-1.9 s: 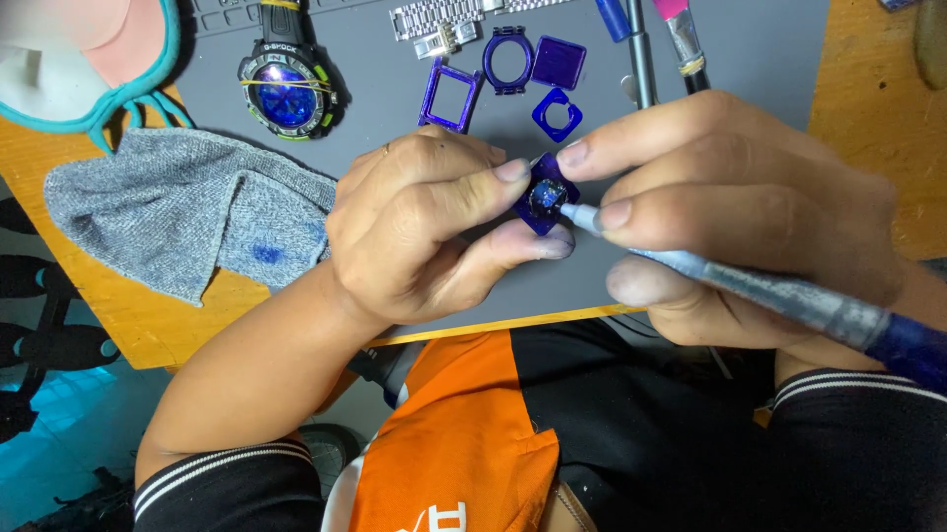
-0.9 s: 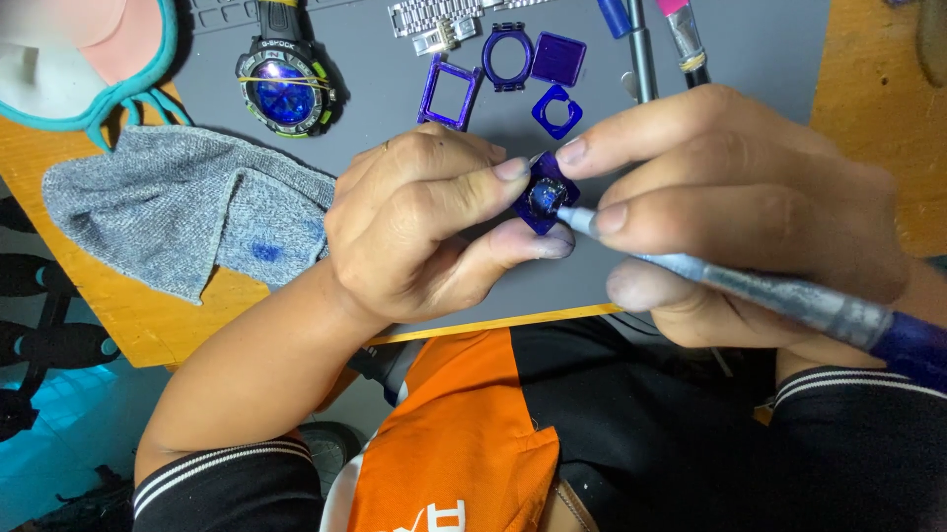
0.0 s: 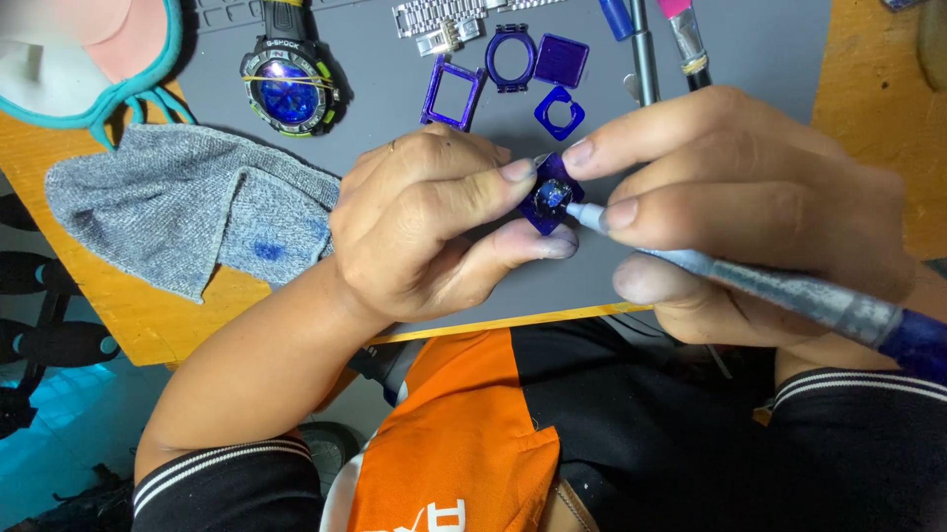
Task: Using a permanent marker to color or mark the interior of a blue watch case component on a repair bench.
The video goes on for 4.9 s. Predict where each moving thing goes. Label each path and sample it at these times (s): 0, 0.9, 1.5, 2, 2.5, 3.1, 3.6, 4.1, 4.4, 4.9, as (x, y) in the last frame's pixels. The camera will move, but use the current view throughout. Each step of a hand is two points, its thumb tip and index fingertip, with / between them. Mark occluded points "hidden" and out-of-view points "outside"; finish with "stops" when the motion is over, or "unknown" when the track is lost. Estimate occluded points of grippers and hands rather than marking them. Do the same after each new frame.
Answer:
square blue watch case component: (550, 194) (549, 188) (530, 129) (482, 81) (545, 181) (497, 115) (513, 158) (534, 193) (561, 214) (548, 147)
silver and blue permanent marker: (769, 285) (768, 250) outside (636, 68) (720, 103) (883, 188) (719, 169) outside outside outside
slim blue marker cap: (617, 18) (617, 18) (617, 18) (608, 56) (599, 91) (567, 95) (540, 98) outside outside hidden
translucent blue marker cap with clip: (917, 341) (926, 292) outside (654, 143) (770, 252) outside (866, 230) outside outside outside
left hand: (564, 237)/(520, 178) (575, 241)/(516, 162) (527, 163)/(502, 86) (465, 124)/(467, 34) (520, 212)/(546, 147) (449, 151)/(506, 63) (460, 188)/(525, 125) (491, 218)/(548, 154) (517, 241)/(565, 174) (526, 180)/(541, 105)
right hand: (635, 286)/(623, 231) (640, 242)/(636, 198) outside/(765, 33) (654, 60)/outside (595, 138)/(666, 48) (771, 195)/(663, 80) (591, 170)/(578, 75) outside outside outside

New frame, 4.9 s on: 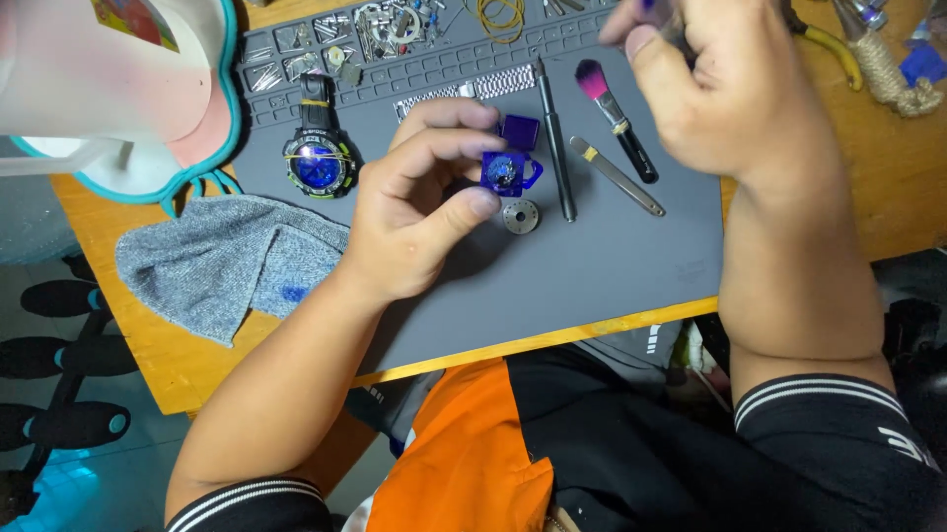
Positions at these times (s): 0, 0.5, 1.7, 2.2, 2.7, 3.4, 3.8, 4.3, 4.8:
silver and blue permanent marker: (651, 7) hidden (623, 109) (678, 199) (656, 219) (653, 225) (646, 237) (653, 234) (656, 232)
slim blue marker cap: hidden hidden (635, 212) (760, 222) (732, 243) (724, 251) (724, 260) (728, 253) (731, 249)
translucent blue marker cap with clip: (635, 45) (566, 51) (549, 88) stops
left hand: (491, 194)/(496, 149) (511, 219)/(500, 157) (494, 196)/(461, 136) (508, 208)/(477, 149) (509, 212)/(482, 158) (511, 216)/(485, 162) stops
right hand: (644, 28)/(614, 32) (574, 64)/(570, 56) (619, 85)/(604, 55) (581, 197)/(581, 166) (548, 197)/(561, 182) (549, 197)/(555, 187) (546, 218)/(546, 206) stops

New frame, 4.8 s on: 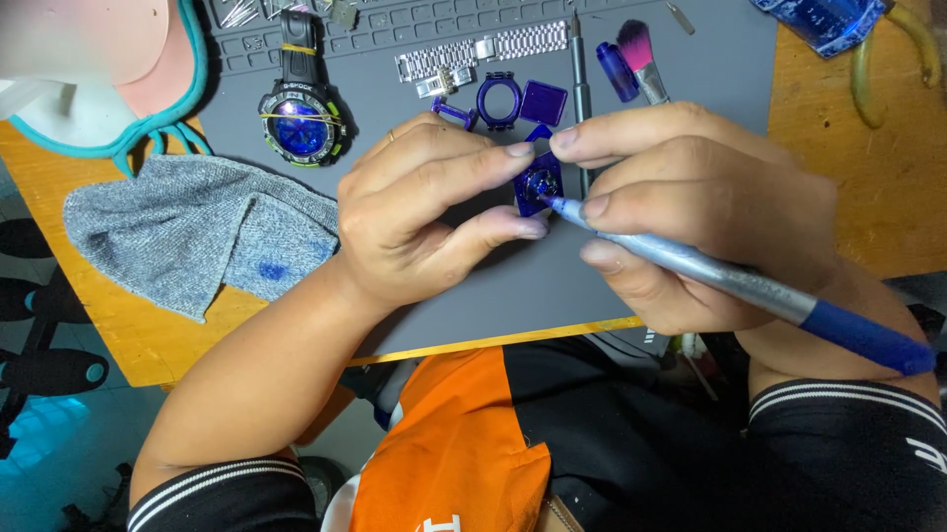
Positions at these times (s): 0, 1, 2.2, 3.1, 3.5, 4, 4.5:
slim blue marker cap: (867, 338) (867, 345) (856, 343) (855, 344) (872, 330) (879, 332) (876, 318)
right hand: (594, 240)/(589, 224) (596, 239)/(596, 221) (587, 233)/(597, 219) (588, 247)/(582, 228) (593, 236)/(602, 213) (596, 234)/(608, 220) (596, 249)/(587, 222)

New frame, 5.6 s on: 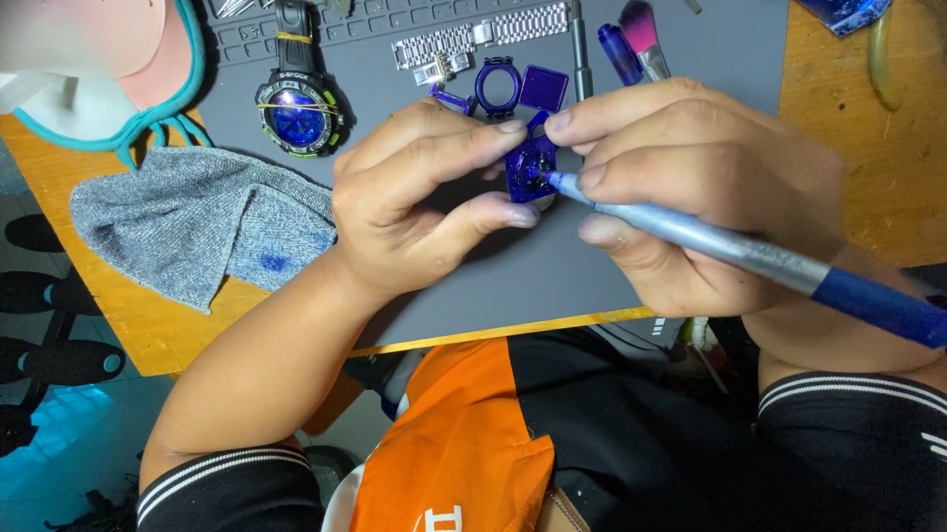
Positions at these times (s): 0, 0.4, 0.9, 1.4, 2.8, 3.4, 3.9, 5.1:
silver and blue permanent marker: (747, 253) (761, 243) (750, 251) (755, 247) (759, 241) (757, 250) (768, 242) (748, 258)
slim blue marker cap: (882, 307) (891, 285) (873, 305) (875, 299) (881, 277) (876, 296) (889, 275) (865, 299)
left hand: (530, 209)/(507, 134) (532, 211)/(510, 137) (532, 211)/(510, 137) (532, 214)/(510, 139) stops
right hand: (585, 215)/(596, 185) (592, 213)/(601, 196) (592, 207)/(597, 186) (593, 202)/(601, 186) (597, 204)/(605, 188) (597, 216)/(608, 195) (601, 206)/(623, 195) (594, 218)/(601, 208)

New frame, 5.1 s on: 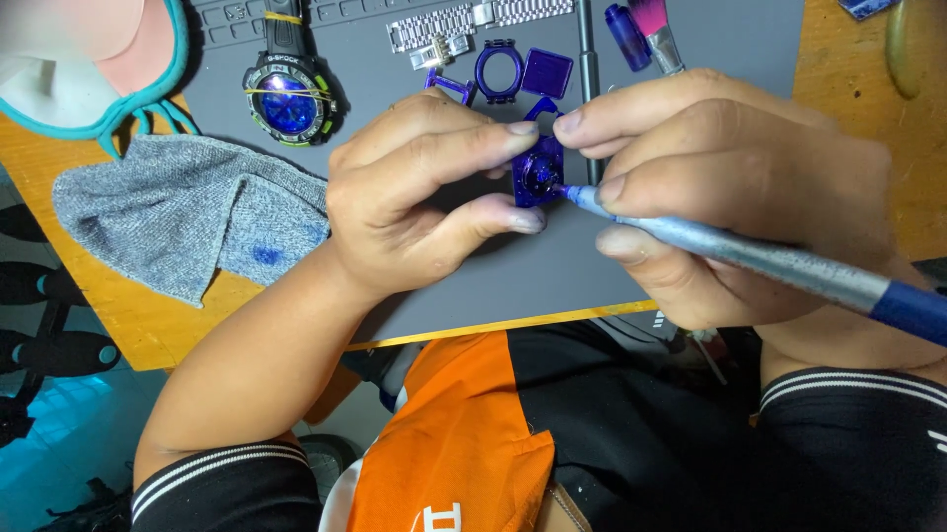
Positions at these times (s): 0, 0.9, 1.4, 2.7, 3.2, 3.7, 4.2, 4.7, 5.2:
silver and blue permanent marker: (777, 263) (785, 260) (764, 277) (756, 253) (761, 254) (753, 256) (781, 195) (748, 261) (748, 233)
slim blue marker cap: (911, 312) (921, 304) (888, 330) (883, 300) (883, 292) (875, 302) (910, 196) (870, 309) (872, 274)
left hand: (536, 217)/(519, 136) (534, 217)/(516, 136) (538, 218)/(509, 138) (547, 211)/(513, 142) (547, 217)/(513, 143) (554, 215)/(520, 148) (530, 221)/(500, 141) (530, 209)/(501, 129) (546, 203)/(512, 136)
right hand: (608, 217)/(615, 205) (613, 213)/(641, 204) (607, 246)/(611, 214) (586, 213)/(604, 205) (590, 209)/(597, 204) (590, 206)/(593, 204) (616, 199)/(620, 179) (592, 211)/(588, 207) (585, 201)/(594, 192)

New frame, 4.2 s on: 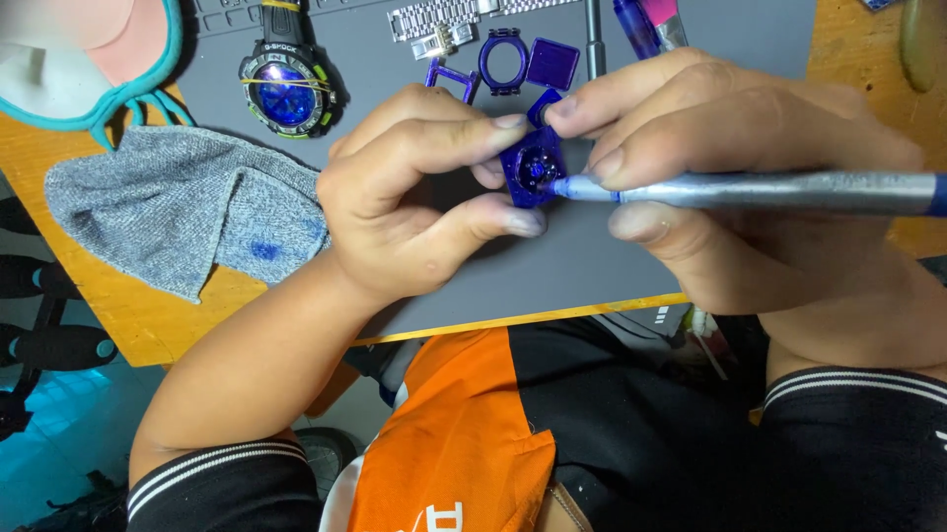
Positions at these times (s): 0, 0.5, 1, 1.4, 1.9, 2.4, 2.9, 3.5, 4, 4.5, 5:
square blue watch case component: (534, 166) (529, 156) (537, 157) (492, 105) (490, 118) (487, 119) (488, 116) (493, 121) (493, 111) (494, 107) (483, 107)
silver and blue permanent marker: (799, 192) (763, 261) (762, 231) (827, 275) (641, 400) (635, 411) (650, 422) (657, 419) (757, 378) hidden hidden
slim blue marker cap: (940, 194) (894, 313) (894, 275) (937, 429) hidden hidden hidden hidden (912, 473) hidden hidden
left hand: (534, 217)/(503, 134) (534, 205)/(503, 121) (550, 198)/(516, 128) (488, 147)/(465, 59) (450, 141)/(493, 79) (450, 138)/(493, 82) (450, 138)/(488, 82) (457, 145)/(493, 83) (458, 133)/(493, 74) (458, 133)/(494, 72) (445, 132)/(488, 73)
right hand: (625, 195)/(628, 174) (599, 207)/(594, 203) (591, 197)/(601, 187) (699, 253)/(646, 206) outside/(566, 352) outside/(542, 363) (642, 479)/(581, 386) (634, 478)/(637, 432) (645, 436)/(622, 455) unknown

